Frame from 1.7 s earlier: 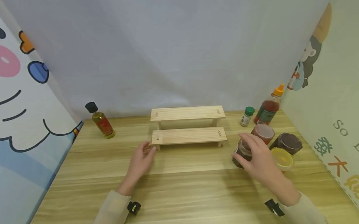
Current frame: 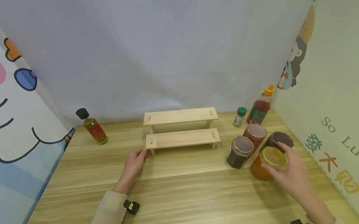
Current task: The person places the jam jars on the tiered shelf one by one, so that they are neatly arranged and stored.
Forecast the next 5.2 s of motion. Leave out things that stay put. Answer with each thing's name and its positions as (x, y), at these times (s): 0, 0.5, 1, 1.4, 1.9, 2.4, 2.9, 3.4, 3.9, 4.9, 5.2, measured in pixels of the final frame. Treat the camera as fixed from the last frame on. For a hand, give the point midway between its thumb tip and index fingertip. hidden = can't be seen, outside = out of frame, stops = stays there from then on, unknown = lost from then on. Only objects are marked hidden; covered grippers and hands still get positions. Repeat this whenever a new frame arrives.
yellow-orange jam jar: (268, 164) (268, 164) (268, 164) (268, 164) (267, 165) (267, 164) (267, 164) (267, 166) (270, 161) (262, 145) (254, 136)
right hand: (262, 151) (267, 157) (265, 159) (261, 161) (261, 162) (260, 163) (259, 163) (260, 162) (264, 159) (256, 143) (250, 136)

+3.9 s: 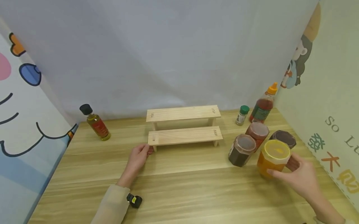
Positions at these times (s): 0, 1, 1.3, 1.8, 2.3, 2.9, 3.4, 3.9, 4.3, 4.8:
yellow-orange jam jar: (273, 159) (267, 142) (260, 134) (230, 128) (214, 123) (194, 115) (181, 107) (171, 105) (168, 104) (166, 104)
right hand: (266, 158) (259, 141) (252, 134) (224, 127) (209, 123) (190, 115) (177, 108) (169, 105) (165, 104) (163, 105)

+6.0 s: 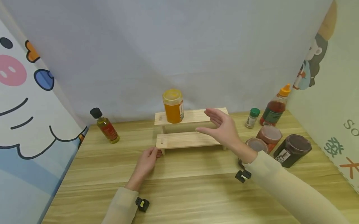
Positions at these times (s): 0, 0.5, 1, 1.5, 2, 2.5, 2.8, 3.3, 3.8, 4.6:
dark jam jar with pinkish lid: (254, 151) (254, 151) (254, 151) (254, 151) (254, 151) (254, 151) (254, 151) (259, 160) stops
right hand: (199, 118) (217, 128) (236, 137) (250, 141) (255, 144) (254, 149) (253, 150) (249, 151) (247, 152) (246, 151)

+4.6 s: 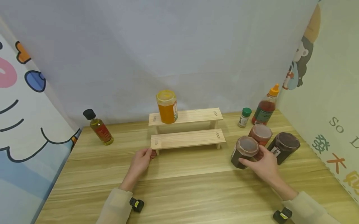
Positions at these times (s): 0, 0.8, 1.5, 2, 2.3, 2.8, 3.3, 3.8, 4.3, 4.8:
dark jam jar with pinkish lid: (245, 152) (241, 149) (230, 132) (225, 123) (221, 120) (216, 113) (209, 107) (205, 104) stops
right hand: (238, 150) (236, 147) (224, 130) (219, 121) (216, 117) (211, 111) (204, 106) (200, 104) (198, 104) (207, 109)

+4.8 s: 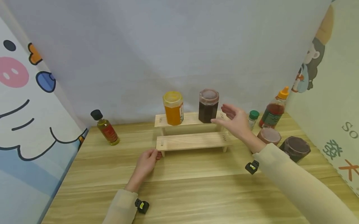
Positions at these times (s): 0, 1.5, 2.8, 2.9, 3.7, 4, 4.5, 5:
dark purple jam jar with white label: (294, 150) (294, 150) (294, 150) (294, 150) (293, 154) (293, 154) (292, 154) (290, 159)
right hand: (213, 111) (255, 138) (293, 143) (294, 144) (283, 150) (281, 151) (282, 151) (278, 155)

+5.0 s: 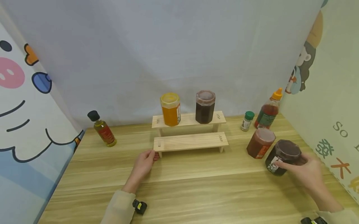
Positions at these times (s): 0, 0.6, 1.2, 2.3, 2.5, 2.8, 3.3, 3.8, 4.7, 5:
dark purple jam jar with white label: (283, 157) (275, 158) (248, 152) (206, 142) (201, 141) (193, 138) (182, 134) (176, 134) (172, 135) (172, 134)
right hand: (273, 155) (265, 154) (241, 148) (201, 139) (196, 138) (188, 136) (178, 132) (173, 131) (169, 131) (174, 131)

